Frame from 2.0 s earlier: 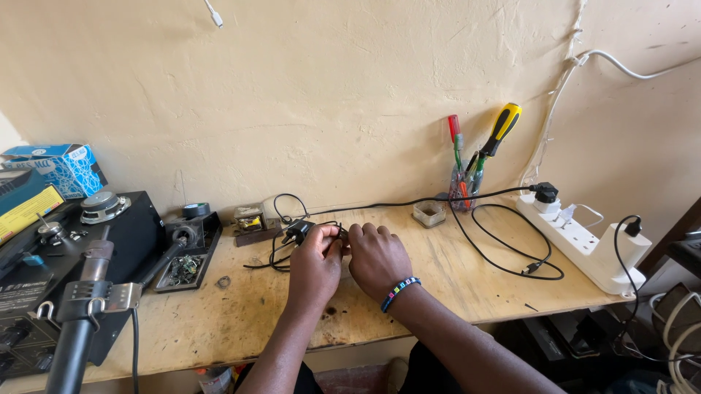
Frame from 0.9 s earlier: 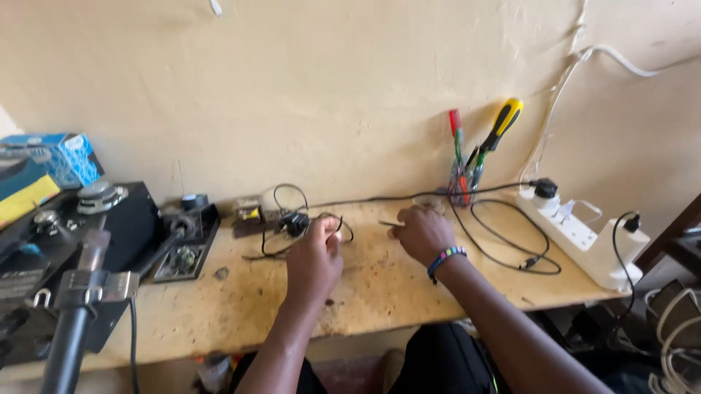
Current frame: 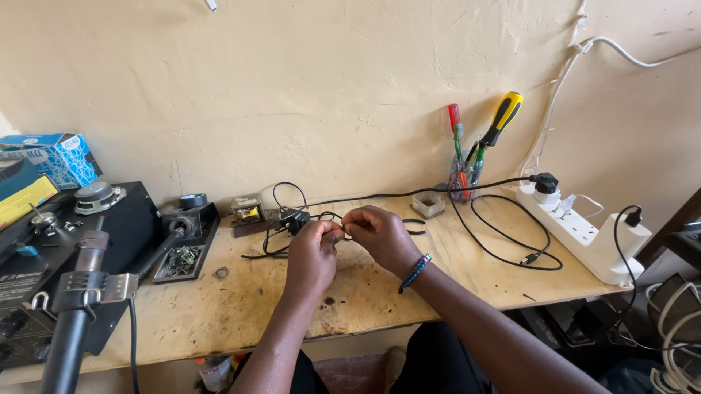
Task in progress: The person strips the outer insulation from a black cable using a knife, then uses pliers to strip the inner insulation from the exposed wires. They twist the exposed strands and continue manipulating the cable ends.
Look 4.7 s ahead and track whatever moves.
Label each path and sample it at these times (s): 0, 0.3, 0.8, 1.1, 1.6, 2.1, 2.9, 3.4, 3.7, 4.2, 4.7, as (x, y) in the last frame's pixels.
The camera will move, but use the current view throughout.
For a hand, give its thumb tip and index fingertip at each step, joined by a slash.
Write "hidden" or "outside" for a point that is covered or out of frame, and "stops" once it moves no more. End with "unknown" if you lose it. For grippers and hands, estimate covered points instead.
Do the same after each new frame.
left hand: (342, 232)/(343, 232) (342, 233)/(343, 235) (344, 236)/(344, 237) (341, 237)/(344, 236) (335, 236)/(343, 237) (350, 237)/(351, 237) (343, 241)/(356, 240) (340, 244)/(357, 240) (341, 245)/(358, 240) (350, 249)/(363, 249) (338, 237)/(348, 236)
right hand: (347, 229)/(345, 224) (348, 231)/(344, 226) (353, 229)/(344, 229) (352, 231)/(344, 229) (349, 229)/(346, 231) (354, 235)/(348, 238) (354, 239)/(351, 238) (354, 242)/(351, 240) (352, 243)/(351, 241) (363, 237)/(359, 234) (351, 236)/(347, 229)

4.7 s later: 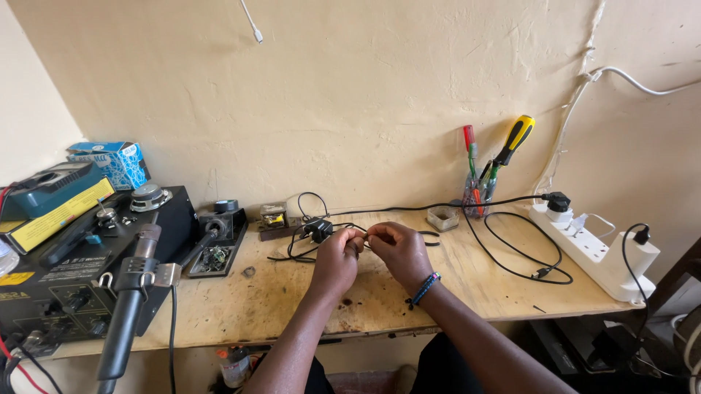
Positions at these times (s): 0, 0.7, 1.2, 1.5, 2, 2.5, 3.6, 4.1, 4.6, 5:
right hand: (370, 240)/(367, 234) (372, 244)/(363, 240) (373, 237)/(369, 231) (373, 238)/(375, 236) (364, 239)/(381, 245) (395, 227)/(397, 229) (372, 234)/(369, 232) (373, 236)/(367, 236) (375, 234)/(370, 236) (377, 238)/(375, 233)

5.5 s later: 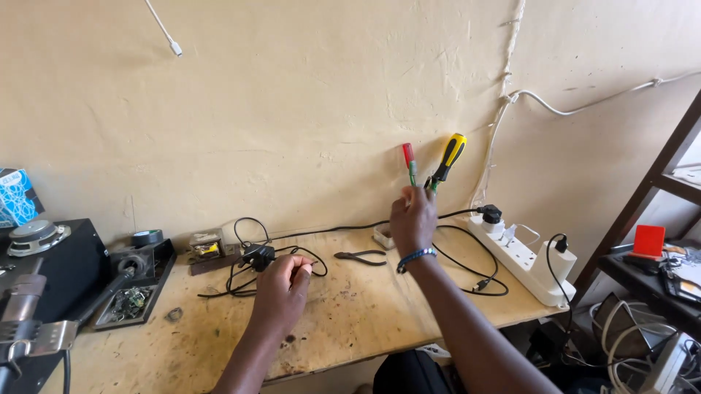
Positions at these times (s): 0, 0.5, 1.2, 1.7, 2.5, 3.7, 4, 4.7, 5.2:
black-handled cutting pliers: (359, 257) (359, 257) (359, 257) (359, 257) hidden (355, 226) (427, 206) (432, 182) (419, 205)
small silver scissors: hidden hidden hidden hidden (333, 248) (322, 285) stops
left hand: (307, 266)/(312, 268) (307, 268)/(313, 271) (308, 267)/(314, 270) (308, 267)/(314, 270) (301, 260)/(304, 252) (301, 260)/(305, 257) (300, 261)/(305, 258) (299, 259)/(305, 255) (294, 260)/(300, 258)
right hand: (405, 200)/(403, 193) (412, 198)/(412, 185) (418, 197)/(419, 191) (418, 195)/(421, 185) (329, 248)/(325, 248) (360, 237)/(365, 251) (423, 201)/(427, 198) (426, 194)/(425, 188) (416, 214)/(406, 212)

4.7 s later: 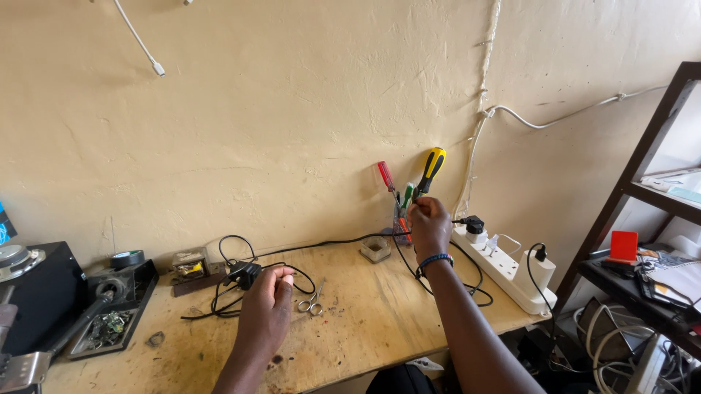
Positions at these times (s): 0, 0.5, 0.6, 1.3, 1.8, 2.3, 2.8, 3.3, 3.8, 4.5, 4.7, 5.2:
black-handled cutting pliers: (417, 198) (403, 225) stops
small silver scissors: (311, 303) (311, 303) (311, 303) (318, 279) (324, 280) (330, 278) (324, 268) (292, 288) (283, 285) (285, 293) stops
left hand: (287, 278)/(293, 273) (282, 279)/(289, 276) (284, 278)/(291, 276) (283, 283)/(290, 280) (283, 283)/(286, 280) (284, 283)/(284, 280) (281, 279)/(281, 278) (278, 277)/(284, 278) (277, 278)/(283, 278) (271, 275)/(276, 262) (274, 277)/(277, 263) (282, 278)/(281, 265)
right hand: (413, 208)/(411, 202) (403, 229)/(393, 227) (379, 246)/(362, 250) (335, 286)/(328, 280) (328, 294)/(342, 286) (336, 289)/(347, 289) (324, 272)/(323, 272) (298, 296)/(295, 270) (296, 295)/(285, 278) (284, 308)/(280, 282) stops

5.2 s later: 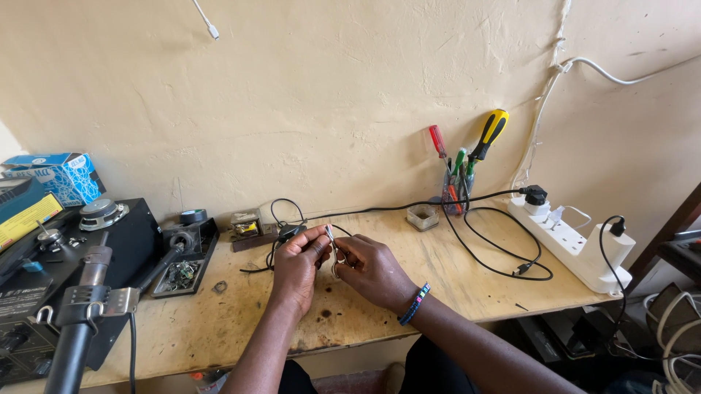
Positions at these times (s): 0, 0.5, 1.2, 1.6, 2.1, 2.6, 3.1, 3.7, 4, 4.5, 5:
right hand: (334, 266)/(331, 242) (334, 266)/(331, 246) (333, 268)/(332, 245) (342, 262)/(334, 241) (329, 268)/(331, 246) (332, 265)/(334, 246) (332, 266)/(333, 246) (331, 266)/(333, 253) (333, 267)/(337, 259) stops

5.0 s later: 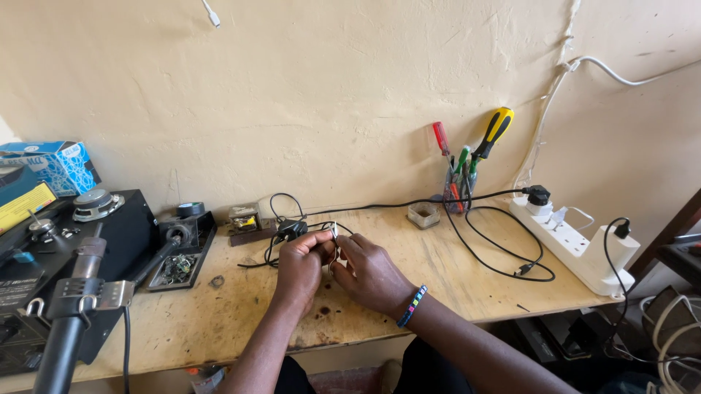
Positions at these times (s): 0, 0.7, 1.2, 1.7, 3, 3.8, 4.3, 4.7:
right hand: (331, 261)/(336, 255) (329, 260)/(336, 252) (333, 260)/(339, 253) (332, 259)/(340, 256) (332, 259)/(336, 248) (350, 256)/(342, 243) (387, 240)/(384, 240) (340, 230)/(340, 224)

